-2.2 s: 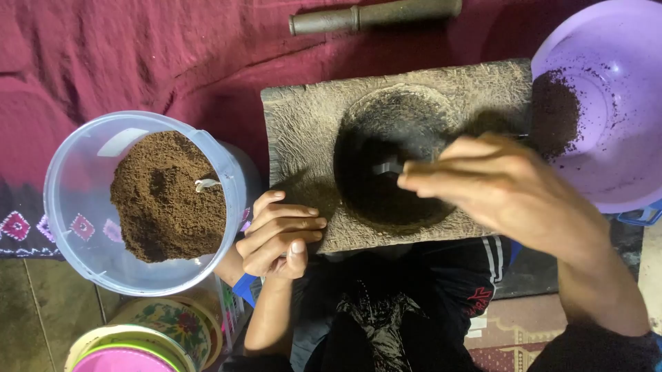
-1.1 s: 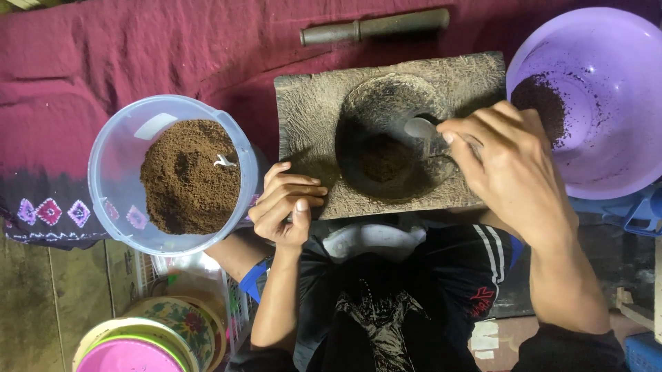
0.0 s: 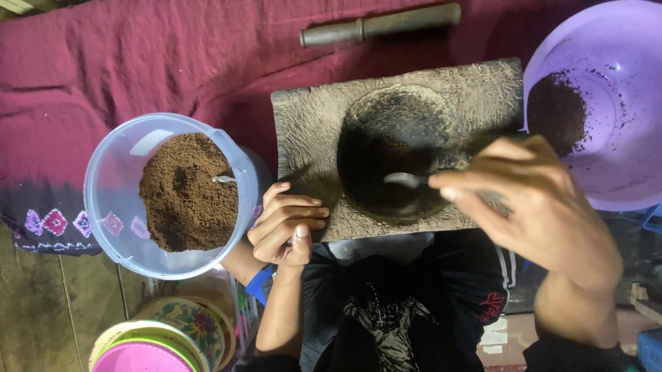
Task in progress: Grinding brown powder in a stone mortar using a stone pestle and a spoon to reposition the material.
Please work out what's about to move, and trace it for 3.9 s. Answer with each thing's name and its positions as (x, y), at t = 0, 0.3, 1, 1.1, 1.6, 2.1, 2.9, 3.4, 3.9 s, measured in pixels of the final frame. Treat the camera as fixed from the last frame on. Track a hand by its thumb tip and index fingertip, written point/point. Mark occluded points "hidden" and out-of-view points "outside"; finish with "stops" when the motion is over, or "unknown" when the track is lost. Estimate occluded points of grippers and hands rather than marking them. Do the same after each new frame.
metal spoon: (426, 182) (427, 153) (408, 171) (415, 160) (401, 149) (428, 158) (411, 174) (422, 140) (437, 157)
right hand: (448, 194)/(438, 180) (448, 172)/(438, 154) (415, 191)/(400, 174) (427, 178)/(415, 166) (417, 174)/(398, 153) (439, 177)/(424, 162) (422, 201)/(407, 177) (428, 167)/(421, 143) (441, 177)/(470, 111)

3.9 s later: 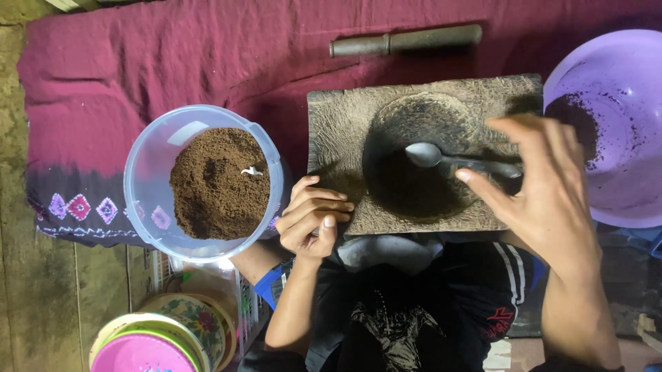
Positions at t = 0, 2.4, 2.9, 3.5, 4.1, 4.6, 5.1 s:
left hand: (331, 216)/(348, 219) outside/(496, 346) outside outside/(444, 288) outside/(456, 370) outside/(433, 343) (470, 359)/(471, 338)
right hand: (464, 181)/(495, 120) (434, 312)/(443, 269) (454, 340)/(508, 316) outside/(435, 301) outside/(473, 302) (421, 320)/(423, 290) outside/(469, 303)

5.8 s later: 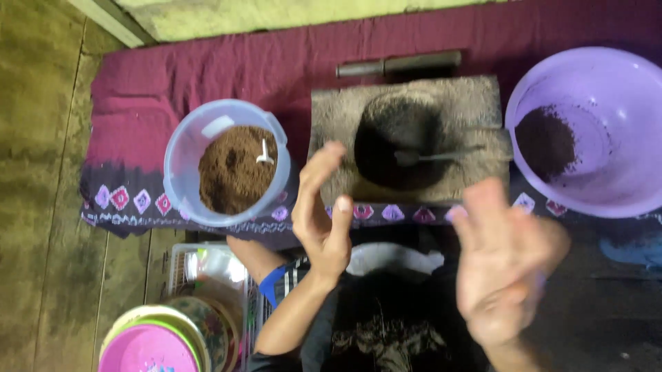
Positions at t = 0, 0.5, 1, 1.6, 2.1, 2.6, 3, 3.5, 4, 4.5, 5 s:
metal spoon: (439, 157) (439, 157) (439, 157) (439, 157) (439, 157) (439, 157) (440, 155) (441, 153) (442, 151) (434, 149) (419, 149)
dark stone pestle: (398, 64) (398, 64) (405, 64) (400, 80) (417, 31) (382, 78) (375, 145) (370, 146) (350, 137) (352, 147) (333, 152)
left hand: (340, 202)/(340, 165) (351, 8)/outside (365, 65)/(360, 53) (356, 75)/(359, 77) (364, 32)/(363, 11) (360, 54)/outside (392, 137)/(371, 102) (372, 126)/(352, 110) (318, 104)/(323, 126) (314, 112)/(325, 148) (278, 150)/(277, 187)
right hand: (517, 293)/(514, 216) (503, 21)/outside (448, 62)/(444, 41) (455, 70)/(430, 54) (466, 42)/(463, 2) (441, 117)/(441, 77) (398, 167)/(392, 143) (400, 162)/(395, 141) (463, 153)/(463, 130) (423, 150)/(421, 130) (430, 145)/(423, 150)

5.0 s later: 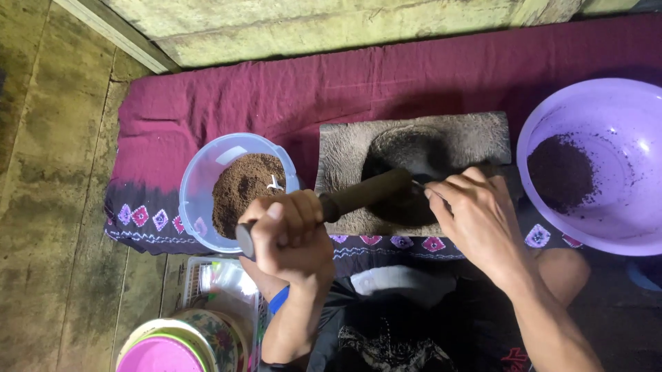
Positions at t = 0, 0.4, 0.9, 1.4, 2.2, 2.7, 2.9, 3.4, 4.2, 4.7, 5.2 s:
metal spoon: (426, 188) (422, 189) (451, 175) (503, 156) (505, 158) (500, 158) (504, 159) (503, 160) stops
dark stone pestle: (336, 205) (323, 208) (324, 206) (379, 178) (405, 193) (413, 185) (428, 178) (404, 193) (396, 193) (405, 205) (407, 196)
left hand: (281, 211)/(280, 245) (249, 228)/(258, 256) (260, 221)/(264, 247) (364, 179)/(365, 192) (394, 190)/(398, 207) (414, 181)/(399, 209) (434, 186)/(398, 228) (398, 179)/(387, 210) (383, 188)/(373, 219) (401, 200)/(400, 232) (379, 218)/(369, 249)
right hand: (435, 190)/(429, 193) (430, 196)/(424, 194) (459, 188)/(454, 177) (547, 175)/(527, 161) (546, 184)/(525, 167) (536, 187)/(518, 170) (540, 187)/(521, 170) (541, 190)/(522, 173) (533, 183)/(512, 169) (533, 179)/(512, 166) (539, 183)/(520, 170)

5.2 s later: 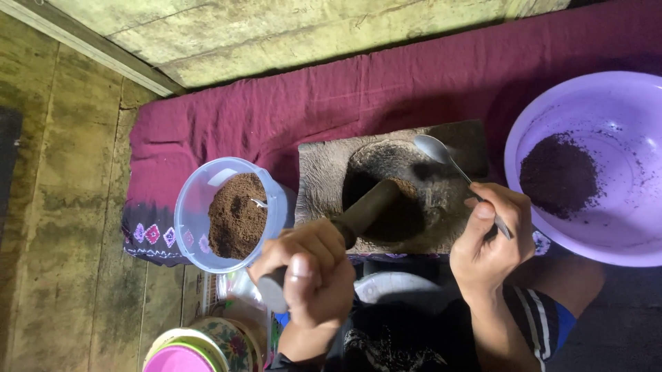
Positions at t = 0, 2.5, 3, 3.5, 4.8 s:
metal spoon: (463, 177) (470, 182) (471, 188) stops
dark stone pestle: (343, 228) (371, 205) (358, 224) (368, 228) (355, 236)
left hand: (308, 255)/(312, 280) (347, 193)/(339, 231) (354, 231)/(341, 252) (356, 240)/(356, 264) (333, 255)/(316, 269)
right hand: (489, 205)/(477, 189) (498, 211)/(485, 194) (500, 217)/(485, 196) (497, 214)/(485, 196) (498, 218)/(486, 201)

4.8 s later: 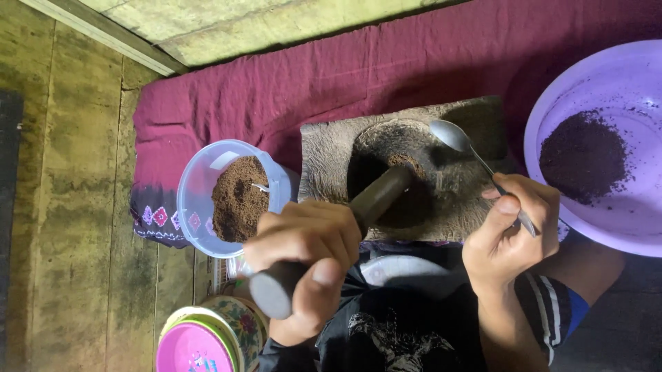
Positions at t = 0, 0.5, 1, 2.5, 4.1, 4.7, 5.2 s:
dark stone pestle: (354, 219) (374, 205) (387, 194) (375, 196) (376, 198) (358, 201) (367, 204)
left hand: (328, 240)/(311, 254) (371, 206)/(367, 225) (402, 193)/(383, 221) (381, 195)/(366, 222) (380, 196)/(369, 221) (350, 211)/(339, 227) (358, 209)/(346, 227)

